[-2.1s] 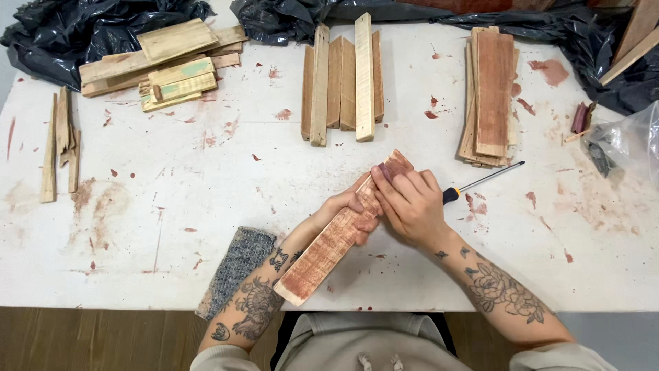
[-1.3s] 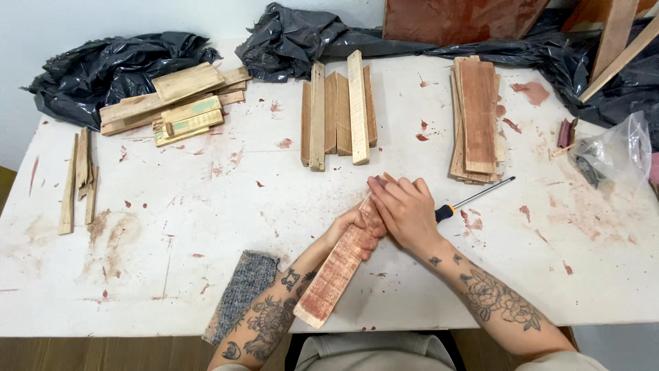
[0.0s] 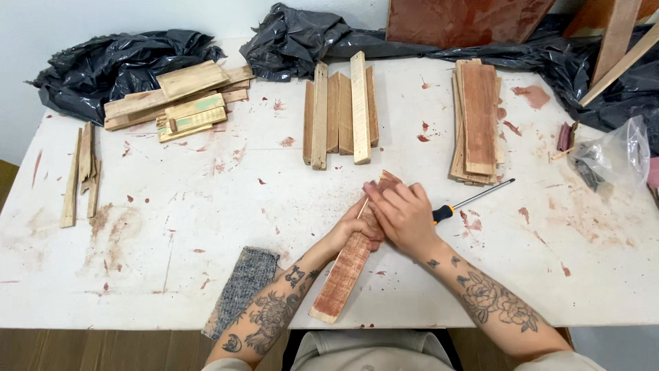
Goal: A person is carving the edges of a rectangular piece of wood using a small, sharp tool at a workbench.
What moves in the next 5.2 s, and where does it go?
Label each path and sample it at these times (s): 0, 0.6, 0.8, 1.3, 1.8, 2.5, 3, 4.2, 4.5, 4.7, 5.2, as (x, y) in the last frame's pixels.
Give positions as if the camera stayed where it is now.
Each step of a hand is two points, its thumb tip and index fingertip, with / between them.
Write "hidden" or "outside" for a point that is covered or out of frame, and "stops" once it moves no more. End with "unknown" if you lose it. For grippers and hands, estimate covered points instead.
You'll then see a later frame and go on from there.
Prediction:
small maroon sandpaper piece: (372, 187) (364, 201) (378, 186) (383, 189) (389, 197) (380, 212) (385, 207) (383, 201) (385, 197) (387, 198) (379, 209)
left hand: (376, 233)/(383, 196) (369, 235)/(379, 204) (373, 233)/(386, 193) (377, 240)/(396, 200) (379, 244)/(401, 203) (370, 244)/(389, 206) (374, 245)/(396, 207) (380, 246)/(398, 207) (380, 244)/(397, 204) (377, 243)/(397, 204) (373, 241)/(390, 202)
right hand: (370, 206)/(366, 188) (365, 222)/(357, 203) (374, 207)/(369, 192) (384, 205)/(378, 189) (386, 207)/(385, 203) (376, 226)/(374, 222) (383, 219)/(380, 215) (379, 210)/(379, 204) (381, 205)/(382, 201) (379, 206)/(380, 202) (375, 221)/(376, 215)

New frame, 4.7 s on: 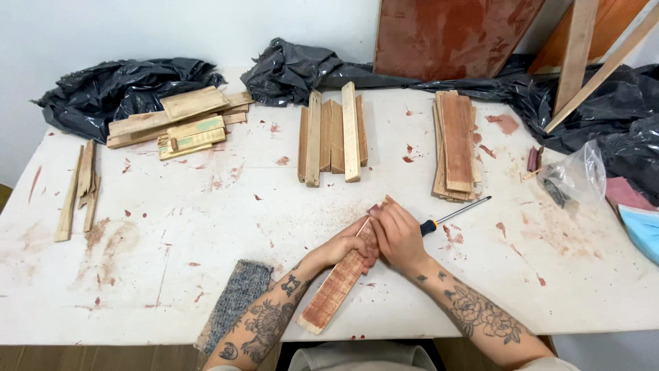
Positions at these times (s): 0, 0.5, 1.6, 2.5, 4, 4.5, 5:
right hand: (368, 217)/(369, 214) (365, 232)/(365, 227) (369, 228)/(371, 226) (369, 233)/(365, 227) (372, 231)/(368, 226) (371, 226)/(370, 222) (376, 223)/(374, 218)

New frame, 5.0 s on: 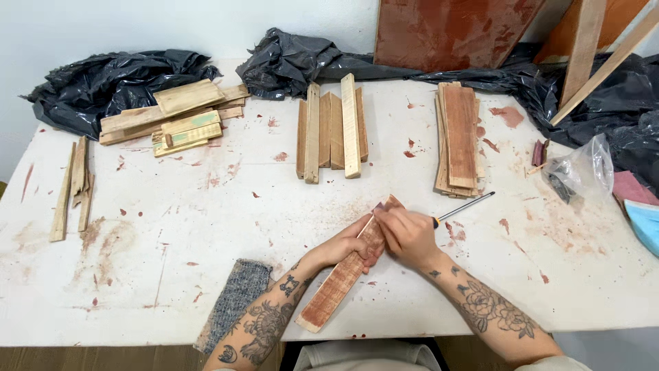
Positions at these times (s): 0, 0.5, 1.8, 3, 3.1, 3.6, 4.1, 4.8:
small maroon sandpaper piece: (379, 208) (366, 216) (373, 217) (372, 209) (380, 206) (368, 219) (376, 207) (377, 211)
right hand: (378, 220)/(376, 216) (366, 229)/(362, 222) (372, 229)/(370, 225) (371, 220)/(370, 215) (377, 216)/(375, 214) (368, 230)/(366, 227) (373, 216)/(375, 215) (373, 221)/(370, 220)

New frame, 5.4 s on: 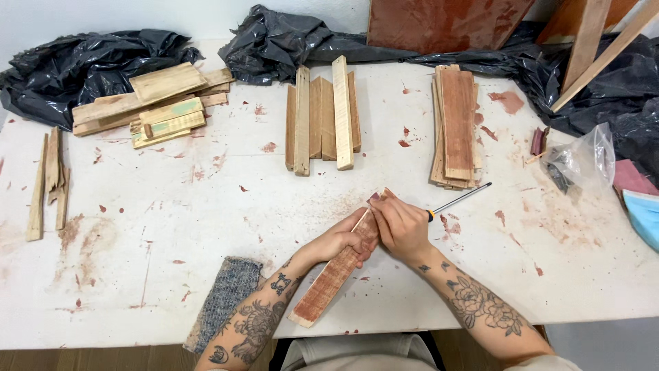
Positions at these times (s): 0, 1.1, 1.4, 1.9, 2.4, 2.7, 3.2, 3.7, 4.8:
small maroon sandpaper piece: (375, 198) (380, 188) (372, 198) (381, 192) (375, 195) (381, 187) (374, 196) (372, 196) (383, 187)
right hand: (372, 208)/(371, 204) (381, 198)/(378, 193) (374, 210)/(368, 202) (382, 205)/(374, 194) (372, 209)/(366, 197) (378, 199)/(374, 189) (372, 208)/(366, 199) (371, 209)/(367, 202) (380, 202)/(374, 190)

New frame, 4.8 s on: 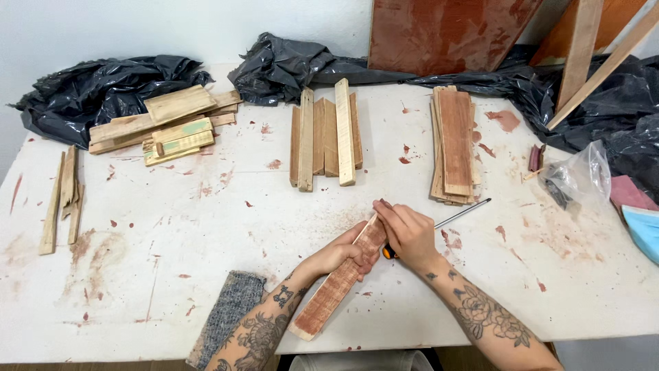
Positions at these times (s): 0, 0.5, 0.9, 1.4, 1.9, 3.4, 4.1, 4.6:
small maroon sandpaper piece: (383, 203) (368, 216) (381, 203) (366, 222) (366, 213) (371, 211) (366, 220) (373, 206)
left hand: (366, 262)/(384, 221) (352, 260)/(368, 223) (363, 260)/(384, 221) (360, 261)/(379, 225) (363, 263)/(381, 225) (364, 259)/(381, 223) (360, 260)/(374, 220) (364, 262)/(379, 221)
right hand: (380, 217)/(375, 205) (371, 232)/(361, 219) (382, 219)/(374, 207) (369, 239)/(356, 225) (367, 227)/(359, 216) (370, 223)/(364, 214) (364, 235)/(360, 227) (371, 218)/(368, 210)

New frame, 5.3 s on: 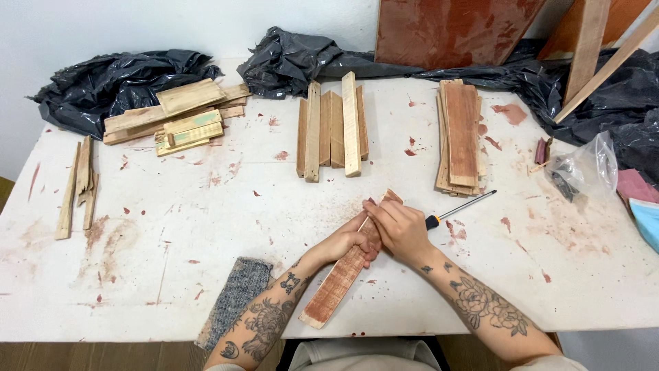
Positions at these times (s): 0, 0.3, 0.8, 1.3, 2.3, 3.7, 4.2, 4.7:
small maroon sandpaper piece: (371, 202) (368, 206) (379, 198) (375, 206) (375, 199) (370, 206) (382, 191) (374, 207)
right hand: (371, 215)/(367, 207) (367, 221)/(363, 213) (378, 210)/(373, 202) (374, 221)/(370, 213) (372, 212)/(368, 203) (369, 219)/(364, 210) (381, 204)/(378, 196) (374, 224)/(367, 214)

